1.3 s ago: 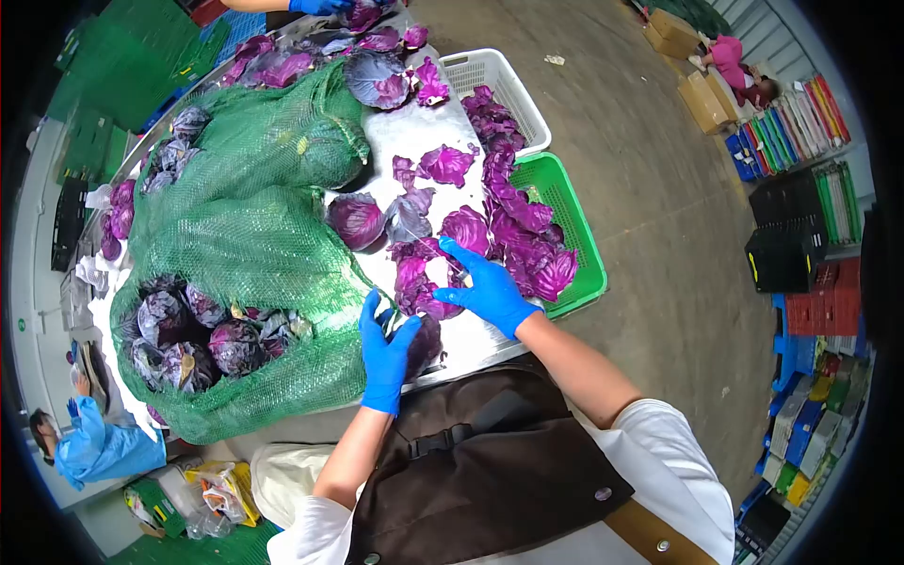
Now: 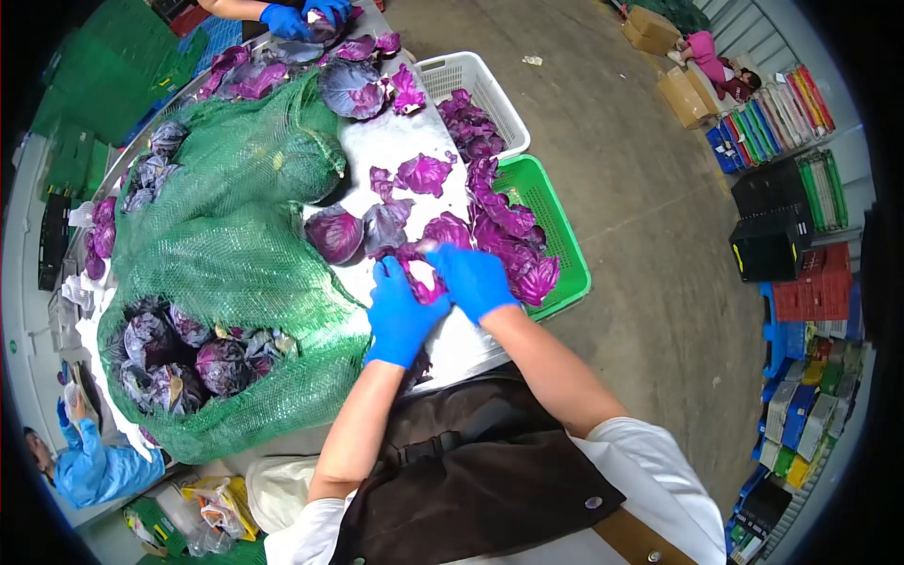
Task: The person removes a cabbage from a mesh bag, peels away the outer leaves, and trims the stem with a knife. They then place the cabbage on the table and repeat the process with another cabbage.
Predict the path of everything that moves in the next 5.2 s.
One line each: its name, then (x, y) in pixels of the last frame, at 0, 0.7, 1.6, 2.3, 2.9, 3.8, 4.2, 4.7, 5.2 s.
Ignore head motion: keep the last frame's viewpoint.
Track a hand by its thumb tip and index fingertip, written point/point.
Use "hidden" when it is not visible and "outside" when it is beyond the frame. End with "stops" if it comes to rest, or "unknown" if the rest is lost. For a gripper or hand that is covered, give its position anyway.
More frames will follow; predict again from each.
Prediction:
purple cabbage head: (418, 282) (411, 299) (408, 352) (382, 347) (401, 345) (376, 367) (300, 371) (88, 392) (97, 369)
knife: (424, 249) (449, 293) (425, 274) (426, 318) (449, 321) (342, 378) (349, 220) (352, 267) (347, 280)
bunch of purple outer leaves: (421, 268) (415, 288) (410, 285) (458, 235) stops
left hand: (449, 295)/(387, 262) (434, 310)/(387, 274) (429, 379)/(377, 338) (369, 351)/(360, 318) (376, 328)/(389, 316) (344, 338)/(368, 329) (237, 359)/(260, 342) (78, 406)/(77, 387) (91, 400)/(93, 394)
right hand: (435, 260)/(442, 244) (462, 303)/(488, 305) (423, 307)/(423, 295) (424, 343)/(395, 303) (444, 355)/(441, 328) (380, 368)/(335, 352) (349, 265)/(346, 240) (357, 300)/(355, 287) (347, 305)/(346, 291)

